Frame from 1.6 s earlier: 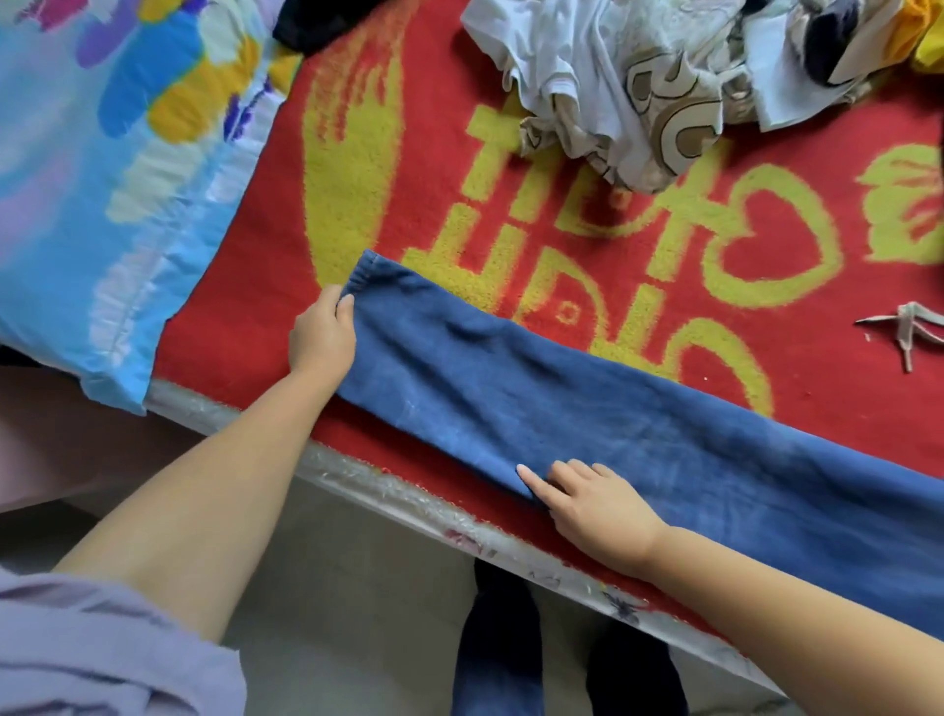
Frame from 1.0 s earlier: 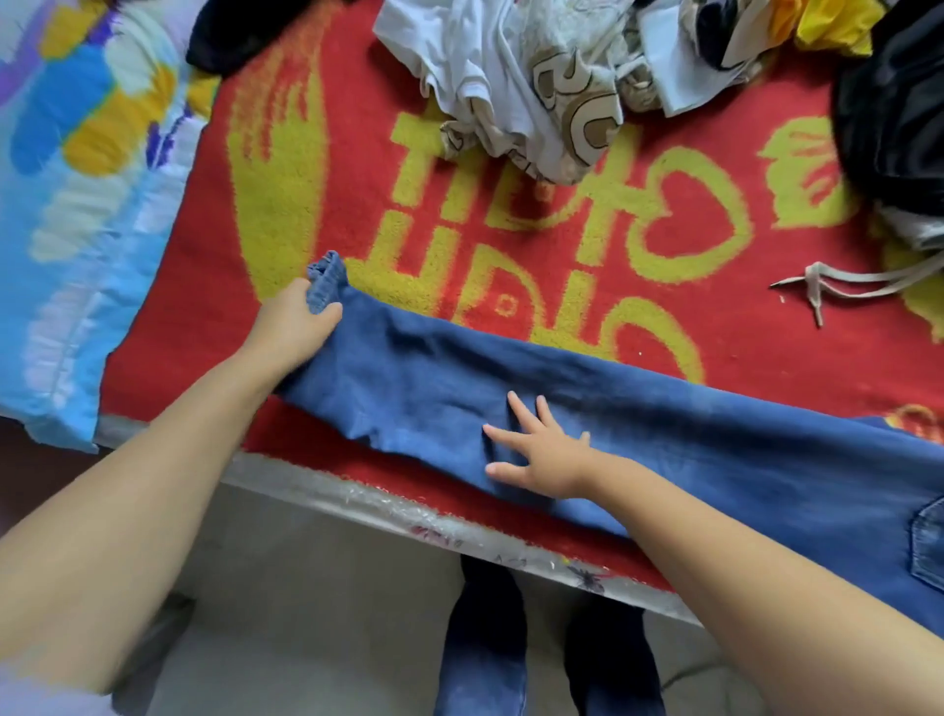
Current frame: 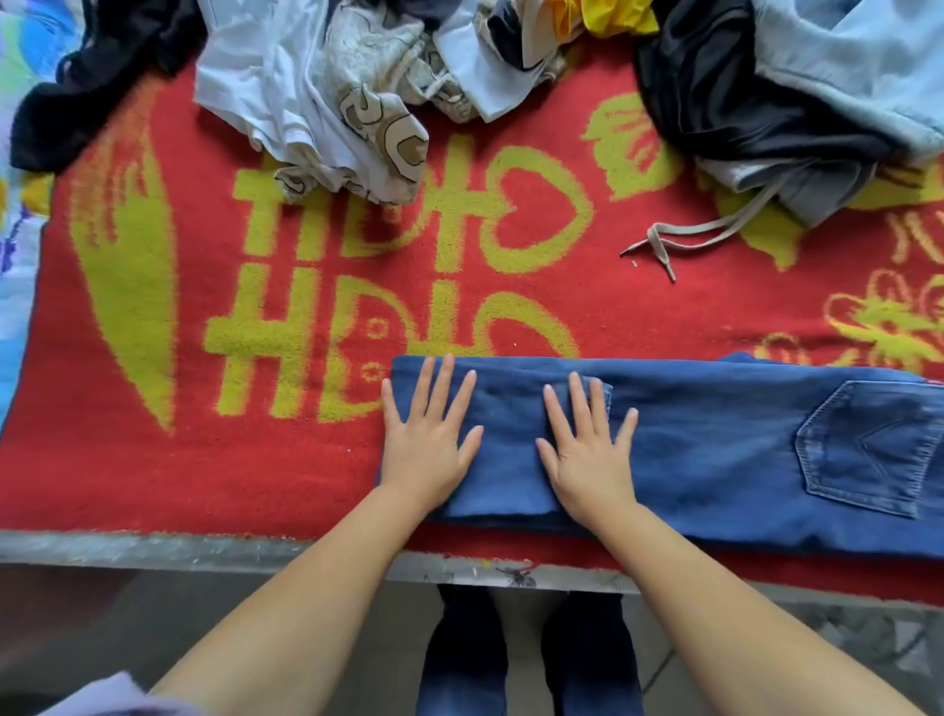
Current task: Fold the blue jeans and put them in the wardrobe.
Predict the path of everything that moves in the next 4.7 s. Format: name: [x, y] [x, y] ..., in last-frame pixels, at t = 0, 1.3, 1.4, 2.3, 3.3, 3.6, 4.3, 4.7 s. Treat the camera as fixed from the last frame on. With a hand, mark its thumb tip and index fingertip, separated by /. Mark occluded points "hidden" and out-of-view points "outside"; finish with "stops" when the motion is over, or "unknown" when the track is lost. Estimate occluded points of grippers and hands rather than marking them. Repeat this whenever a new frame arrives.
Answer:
blue jeans: [686, 450] [840, 476] [836, 473] [831, 472] [827, 461] [852, 458] outside outside
left hand: [477, 428]/[466, 375] [695, 449]/[684, 392] [688, 447]/[678, 388] [630, 380]/[621, 369] [593, 412]/[652, 437] [637, 382]/[676, 402] outside [943, 385]/[914, 348]
right hand: [535, 441]/[547, 387] [865, 456]/[867, 427] [829, 464]/[867, 414] [632, 537]/[618, 540] [568, 492]/[663, 459] [626, 498]/[673, 455] outside [933, 519]/outside

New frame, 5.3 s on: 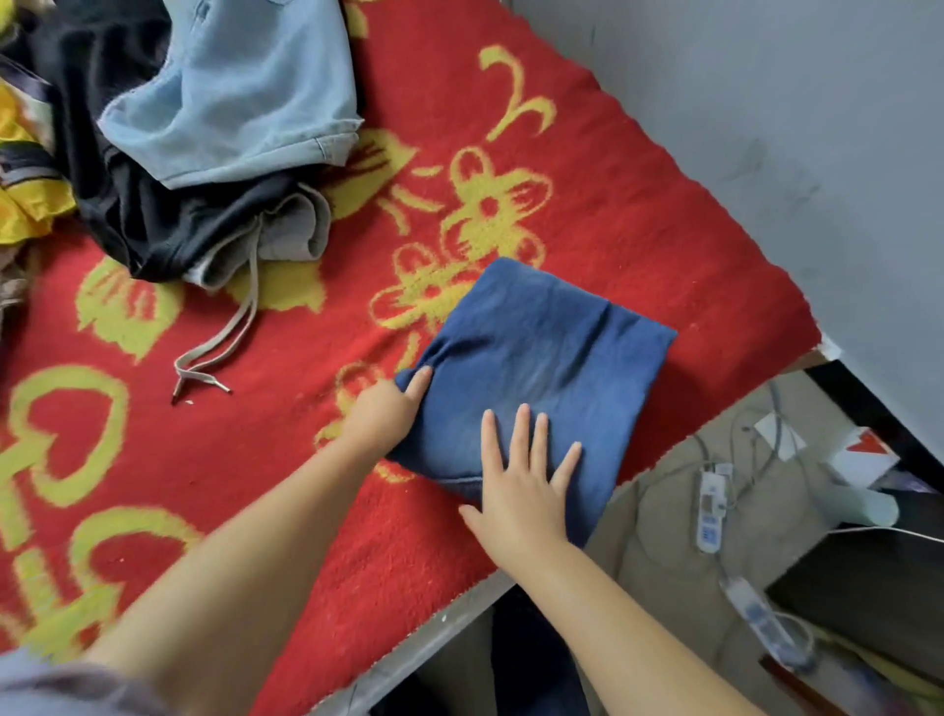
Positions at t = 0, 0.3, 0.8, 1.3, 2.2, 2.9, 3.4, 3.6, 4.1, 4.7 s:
blue jeans: [534, 387] [521, 403] [513, 393] [393, 310] hidden hidden hidden outside outside outside
left hand: [426, 370]/[411, 399] [486, 503]/[497, 434] [455, 471]/[491, 433] [351, 382]/[378, 285] unknown
right hand: [459, 491]/[491, 402] [552, 532]/[539, 446] [521, 475]/[526, 422] [482, 370]/[418, 275] unknown

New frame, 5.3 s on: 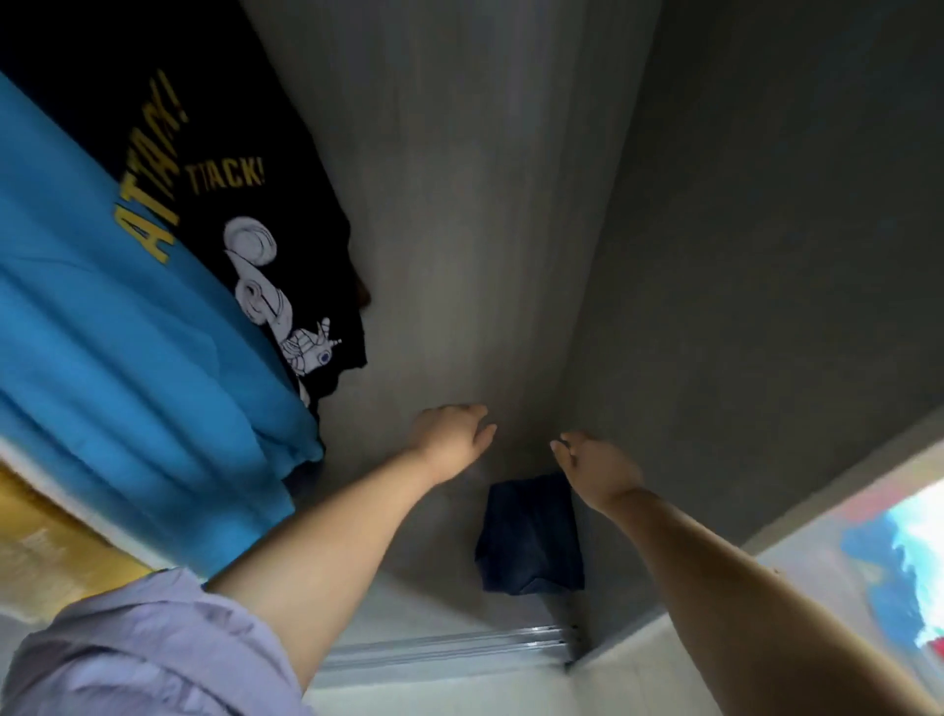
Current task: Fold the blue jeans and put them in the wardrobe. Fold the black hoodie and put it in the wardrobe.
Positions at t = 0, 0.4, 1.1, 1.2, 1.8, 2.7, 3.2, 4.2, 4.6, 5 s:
left hand: [494, 420]/[482, 416] [523, 491]/[520, 466] outside unknown
right hand: [555, 439]/[561, 439] [589, 515]/[598, 542] unknown

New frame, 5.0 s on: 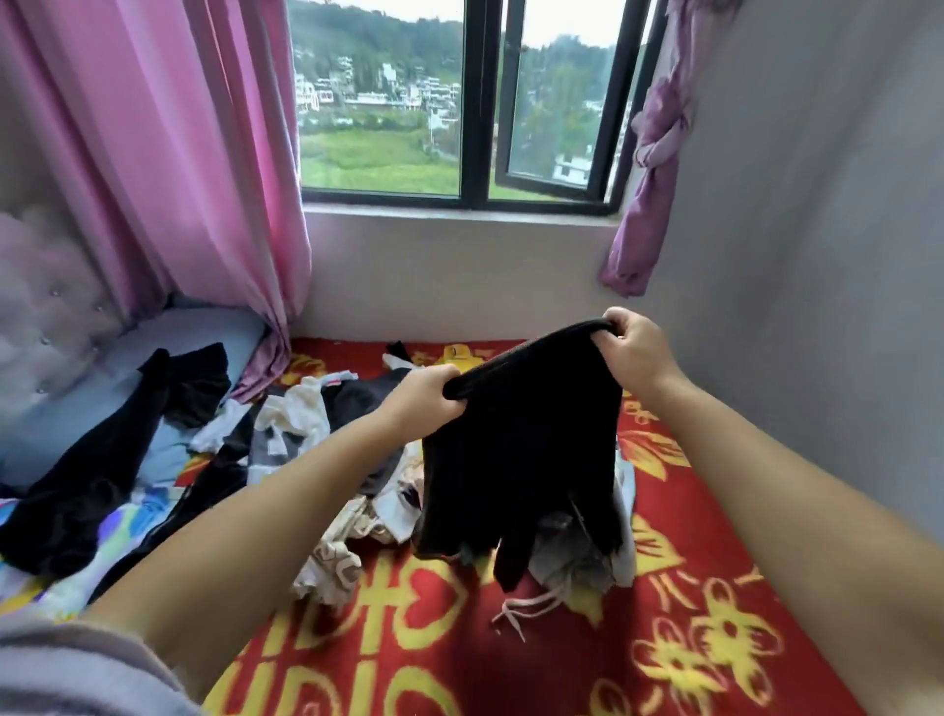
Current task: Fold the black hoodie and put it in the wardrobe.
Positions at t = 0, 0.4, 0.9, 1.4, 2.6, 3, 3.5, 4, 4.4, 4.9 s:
black hoodie with green print: [524, 443] [471, 481] [391, 540] [510, 480] [491, 486] [503, 510] [494, 534] [460, 539] [447, 506] [424, 454]
left hand: [462, 400]/[460, 394] [386, 255]/[394, 267] [443, 301]/[447, 309] [430, 412]/[408, 362] [288, 339]/[316, 321] [421, 324]/[431, 341] [494, 326]/[504, 245] [526, 322]/[529, 317] [419, 333]/[418, 324] [295, 364]/[302, 357]
right hand: [594, 333]/[600, 345] [588, 255]/[604, 276] [447, 372]/[449, 363] [479, 212]/[467, 235] [664, 251]/[650, 277] [575, 304]/[583, 350] [514, 366]/[482, 376] [518, 441]/[516, 441] [554, 412]/[553, 422] [499, 440]/[492, 417]

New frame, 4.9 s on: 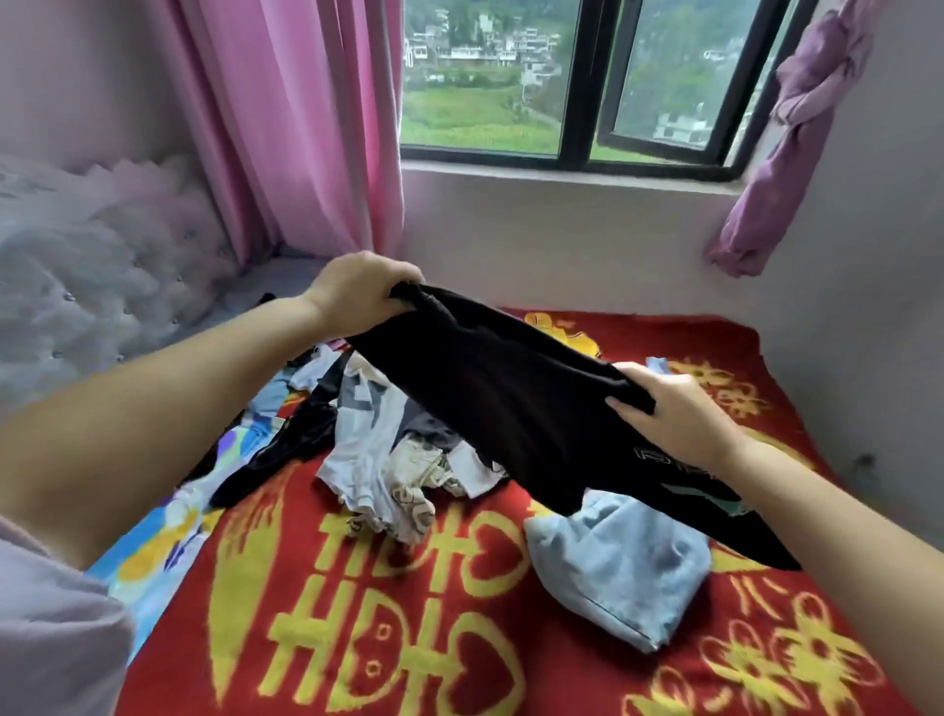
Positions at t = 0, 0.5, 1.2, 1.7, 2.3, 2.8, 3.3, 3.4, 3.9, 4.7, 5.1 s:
black hoodie with green print: [531, 406] [431, 606] [446, 620] [430, 612] [430, 612] [442, 627] [447, 622] [439, 625] [435, 628] [430, 642] [429, 635]
left hand: [408, 300]/[414, 293] [229, 701]/[257, 691] outside/[479, 686] outside [440, 647]/[433, 640] [483, 693]/[474, 672] [338, 675]/[320, 654] [290, 683]/[259, 676] outside outside outside
right hand: [611, 401]/[605, 376] outside [579, 582]/[583, 578] [684, 667]/[677, 668] [512, 479]/[518, 471] [552, 486]/[559, 488] [501, 534]/[494, 523] [456, 592]/[449, 591] outside [637, 691]/[668, 661] [582, 614]/[584, 619]

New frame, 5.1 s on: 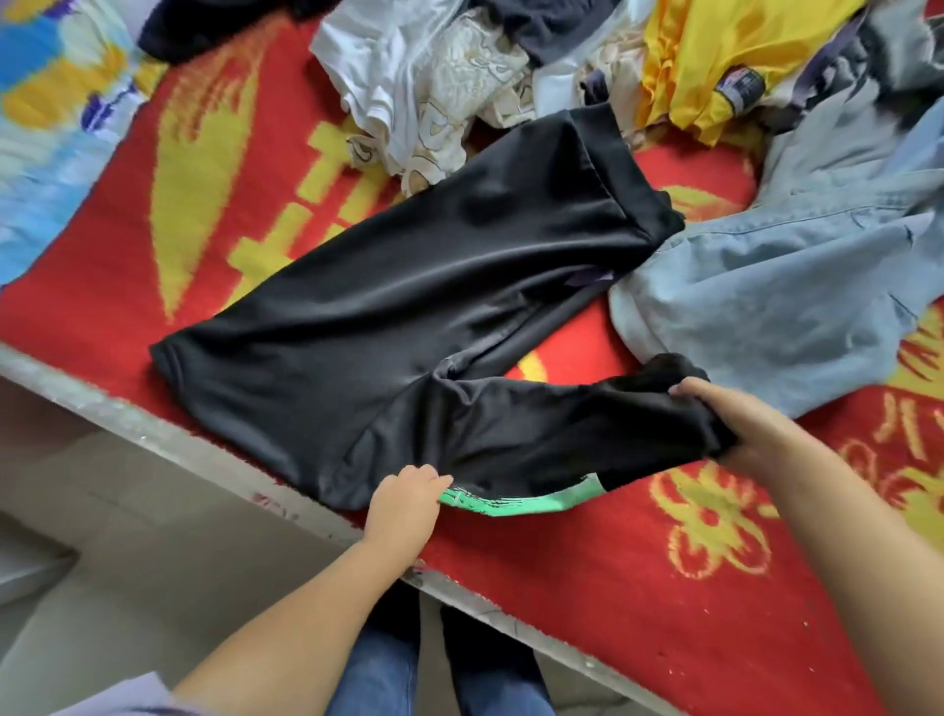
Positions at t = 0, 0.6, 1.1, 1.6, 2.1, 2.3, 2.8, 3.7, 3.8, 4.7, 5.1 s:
black hoodie with green print: [435, 340] [439, 304] [456, 303] [499, 284] [506, 274] [505, 275] [487, 360] [471, 375] [478, 370] [486, 365] [482, 297]
left hand: [432, 511]/[449, 480] [337, 416]/[326, 427] [254, 343]/[248, 322] [396, 178]/[403, 185] [382, 255]/[374, 247] [378, 285]/[379, 287] [369, 506]/[413, 431] [426, 246]/[415, 264] [423, 267]/[409, 281] [403, 394]/[455, 336] [386, 293]/[443, 222]
right hand: [660, 391]/[658, 396] [435, 300]/[454, 265] [352, 479]/[322, 430] [512, 373]/[515, 356] [394, 378]/[427, 306] [458, 395]/[457, 336] [512, 506]/[492, 431] [553, 321]/[582, 298] [513, 348]/[532, 312] [490, 430]/[490, 360] [530, 328]/[491, 247]

